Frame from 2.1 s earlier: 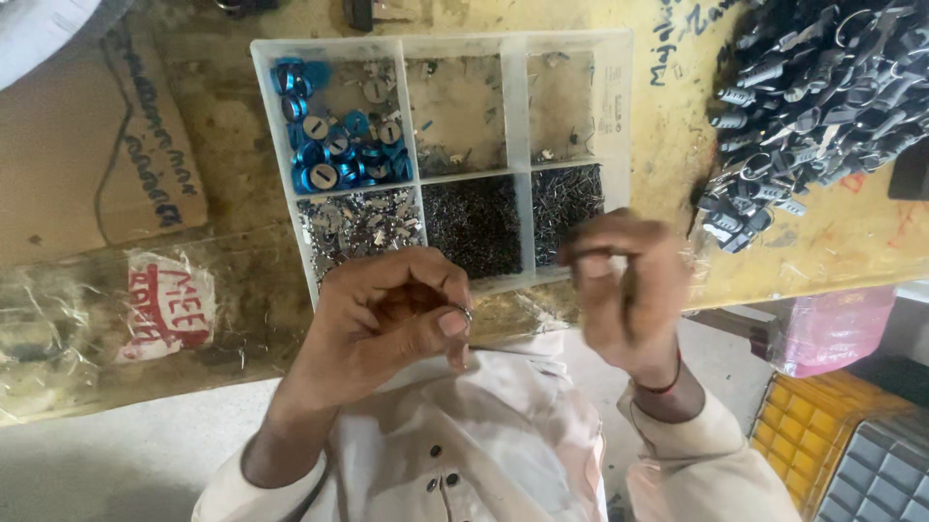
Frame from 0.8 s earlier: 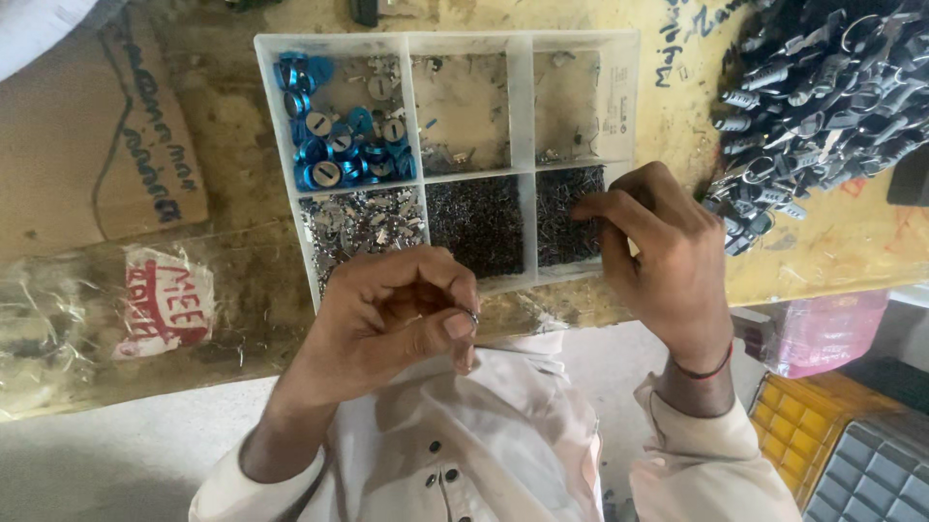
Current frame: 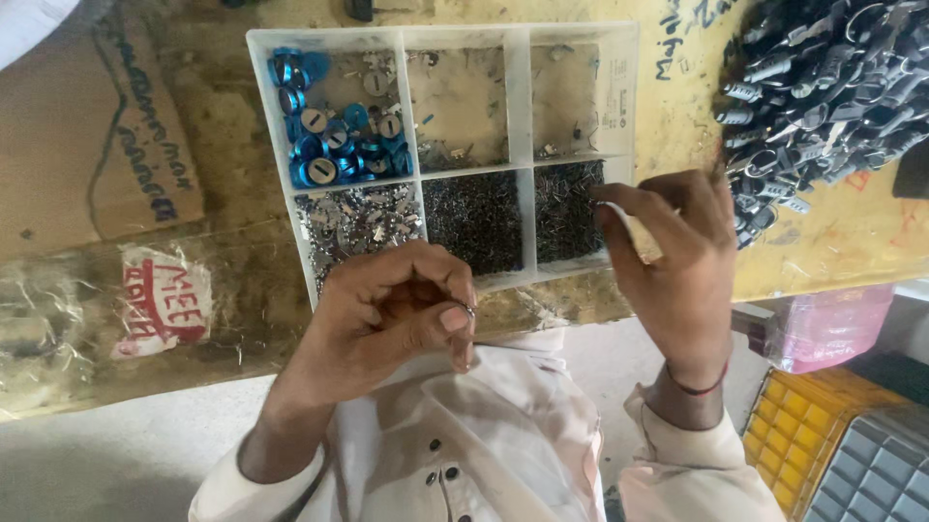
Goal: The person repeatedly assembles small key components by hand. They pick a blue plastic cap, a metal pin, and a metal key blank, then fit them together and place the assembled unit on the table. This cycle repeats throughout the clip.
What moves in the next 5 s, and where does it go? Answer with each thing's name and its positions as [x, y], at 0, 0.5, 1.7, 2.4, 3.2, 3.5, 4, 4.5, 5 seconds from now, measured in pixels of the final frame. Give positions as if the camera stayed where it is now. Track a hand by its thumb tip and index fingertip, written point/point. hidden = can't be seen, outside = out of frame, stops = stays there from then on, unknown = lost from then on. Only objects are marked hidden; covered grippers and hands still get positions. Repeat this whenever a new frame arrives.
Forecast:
small silver shutter plate: [470, 310] [469, 308] [491, 344] [506, 305] [503, 323] [509, 315] [514, 308] [502, 308] [513, 316]
grey metal lock cylinder: hidden hidden hidden [523, 292] [512, 301] [517, 292] [542, 278] [543, 261] [523, 315]
pair of black-headed keys on a ring: hidden hidden hidden [569, 295] hidden hidden [684, 168] stops
left hand: [454, 317]/[466, 299] [450, 320]/[460, 301] [473, 346]/[485, 333] [492, 315]/[505, 290] [488, 333]/[497, 311] [488, 319]/[503, 296] [496, 309]/[510, 289] [484, 315]/[496, 311] [499, 324]/[500, 319]
right hand: [603, 206]/[598, 187] [603, 220]/[604, 205] [774, 121]/[781, 106] [543, 303]/[546, 238] [587, 313]/[572, 292] [698, 190]/[702, 128] [553, 283]/[543, 237] [550, 277]/[535, 225] [555, 295]/[520, 289]

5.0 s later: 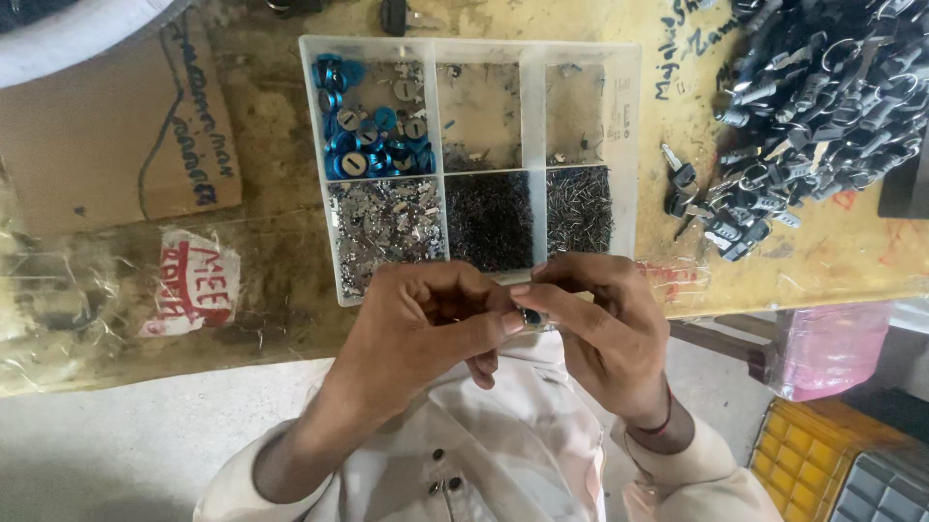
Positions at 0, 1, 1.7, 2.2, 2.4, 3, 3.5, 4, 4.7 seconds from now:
grey metal lock cylinder: [531, 315] [503, 273] [496, 260] [491, 251] [501, 259] hidden hidden hidden [510, 267]
pair of black-headed keys on a ring: [681, 187] [681, 187] [681, 187] [681, 187] [681, 187] [681, 187] [686, 188] [573, 240] [560, 266]
blue lock cap: hidden hidden hidden [509, 246] [516, 255] [502, 238] [490, 222] [508, 241] [532, 267]
left hand: [509, 321]/[510, 318] [500, 284]/[494, 256] [457, 246]/[452, 222] [480, 285]/[497, 260] [494, 291]/[497, 274] [494, 289]/[504, 254] [465, 223]/[493, 185] [463, 253]/[500, 203] [501, 288]/[458, 187]
right hand: [562, 299]/[530, 288] [504, 305]/[509, 250] [420, 88]/[428, 68] [524, 260]/[504, 230] [533, 259]/[512, 237] [497, 278]/[519, 234] [682, 175]/[708, 162] [559, 228]/[567, 191] [543, 285]/[566, 196]

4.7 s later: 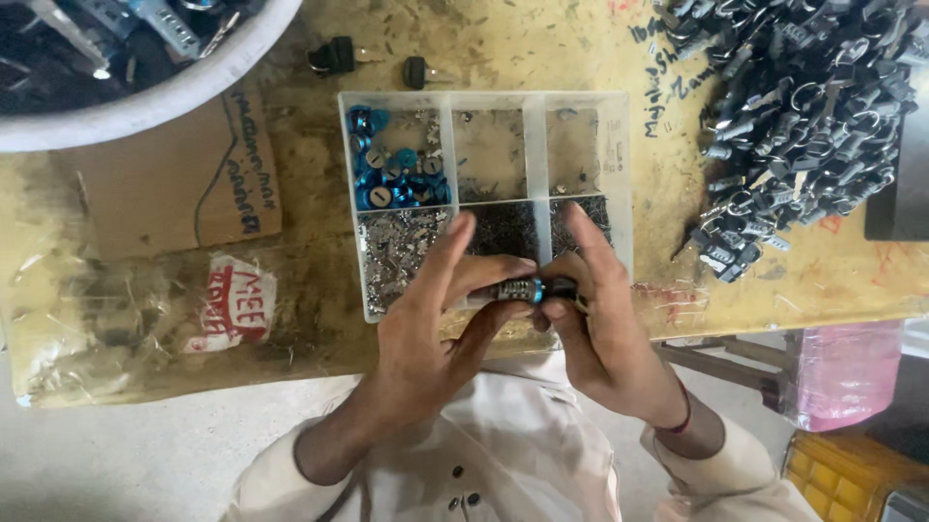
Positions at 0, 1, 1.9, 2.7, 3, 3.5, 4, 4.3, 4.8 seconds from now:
small silver shutter plate: hidden hidden hidden hidden hidden [509, 268] [518, 287] [522, 301] [518, 313]
tiny dark spring: hidden hidden hidden [503, 247] [525, 260] [523, 274] [522, 290] [525, 303] hidden
left hand: [509, 309]/[469, 219] [404, 280]/[395, 275] [444, 290]/[447, 267] [440, 275]/[441, 252] [485, 280]/[492, 261] [494, 276]/[501, 252] [505, 295]/[521, 268] [509, 309]/[517, 280] [512, 327]/[516, 309]
right hand: [547, 308]/[566, 225] [506, 279]/[506, 260] [490, 262]/[494, 244] [514, 254]/[514, 238] [533, 265]/[532, 251] [535, 280]/[532, 266] [529, 295]/[519, 283] [535, 312]/[549, 290] [592, 269]/[589, 252]

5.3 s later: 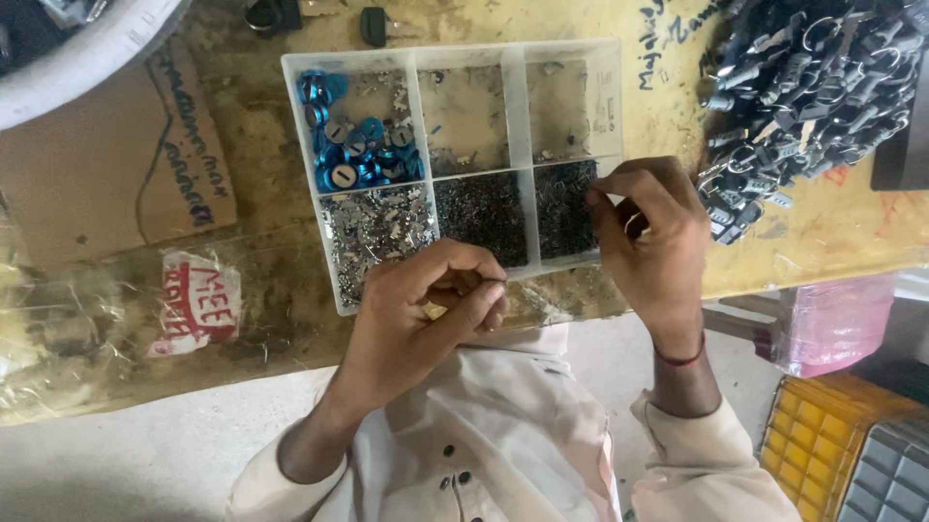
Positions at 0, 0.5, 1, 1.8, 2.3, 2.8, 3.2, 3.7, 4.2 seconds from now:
small silver shutter plate: [504, 283] [517, 320] [519, 326] hidden hidden hidden [463, 295] stops
thin metal pin: [591, 187] [519, 323] [522, 328] hidden hidden hidden hidden hidden hidden
left hand: [489, 292]/[497, 278] [506, 325]/[509, 310] [509, 330]/[515, 315] [492, 335]/[502, 324] [495, 349]/[500, 334] [494, 362]/[499, 346] [455, 301]/[461, 284] stops
right hand: [605, 196]/[607, 191] [527, 336]/[534, 317] [528, 337]/[536, 317] [509, 344]/[511, 315] [517, 358]/[519, 339] [517, 366]/[513, 345] [764, 148]/[777, 148] [734, 178]/[732, 172] [693, 157]/[714, 139]

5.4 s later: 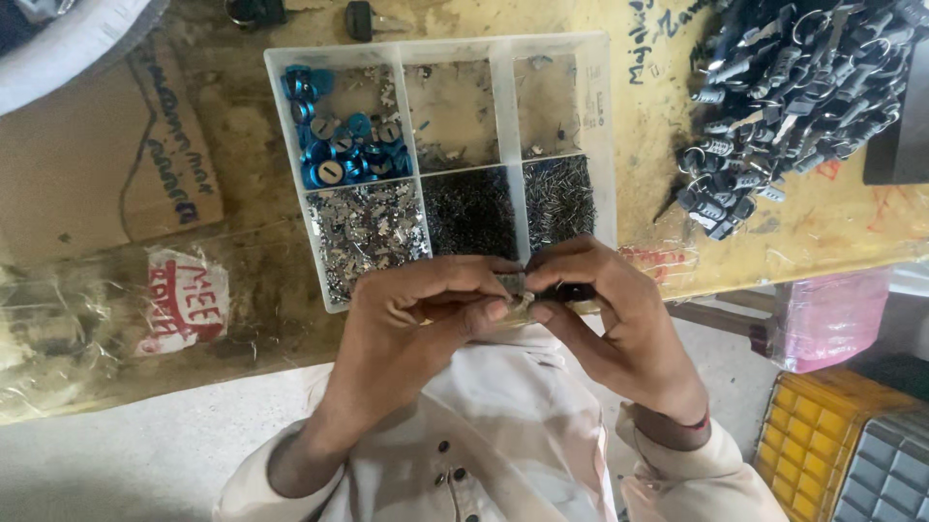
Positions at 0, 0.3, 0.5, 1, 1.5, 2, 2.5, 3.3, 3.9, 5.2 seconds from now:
grey metal lock cylinder: [512, 284] [518, 283] [510, 287] [496, 292] [503, 301] [555, 259] [529, 273] [518, 296] [520, 296] [475, 249]
pair of black-headed keys on a ring: [566, 291] [567, 292] [564, 307] [601, 231] [639, 155] stops
left hand: [492, 309]/[500, 287] [486, 299]/[497, 279] [491, 310]/[501, 289] [486, 316]/[496, 296] [491, 322]/[500, 296] [481, 302]/[495, 283] [492, 297]/[507, 289] [496, 300]/[497, 301] [497, 298]/[497, 305] [488, 276]/[469, 239]
right hand: [538, 305]/[543, 266] [542, 291]/[547, 266] [529, 304]/[537, 275] [582, 315]/[557, 290] [610, 246]/[606, 213] [576, 251]/[547, 230] [534, 286]/[513, 266] [545, 284]/[514, 271] [551, 288]/[520, 267] [496, 276]/[479, 219]

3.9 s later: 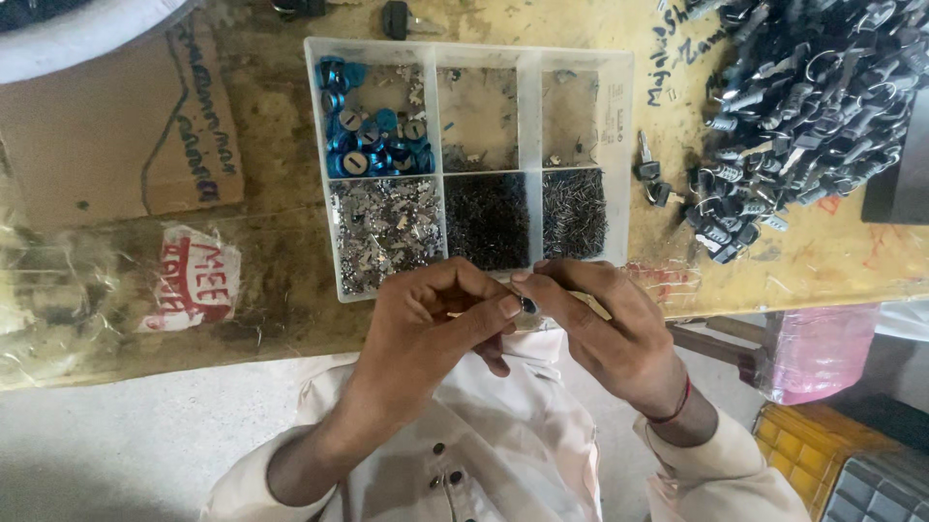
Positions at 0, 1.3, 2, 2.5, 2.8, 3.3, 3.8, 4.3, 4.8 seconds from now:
grey metal lock cylinder: [528, 304] [489, 254] hidden hidden hidden [490, 286] hidden hidden hidden
blue lock cap: hidden hidden hidden [436, 74] [550, 176] [507, 283] [501, 273] [494, 263] hidden
left hand: [506, 304]/[505, 311] [500, 281]/[485, 243] [426, 265]/[424, 232] [446, 298]/[450, 275] [462, 295]/[460, 286] [486, 314]/[488, 297] [489, 307]/[505, 288] [469, 268]/[485, 235] [487, 281]/[515, 247]
right hand: [558, 299]/[531, 276] [506, 283]/[496, 225] [442, 130]/[426, 100] [455, 78]/[463, 65] [568, 179]/[549, 146] [525, 284]/[509, 267] [492, 312]/[504, 250] [641, 172]/[656, 157] [558, 276]/[544, 237]

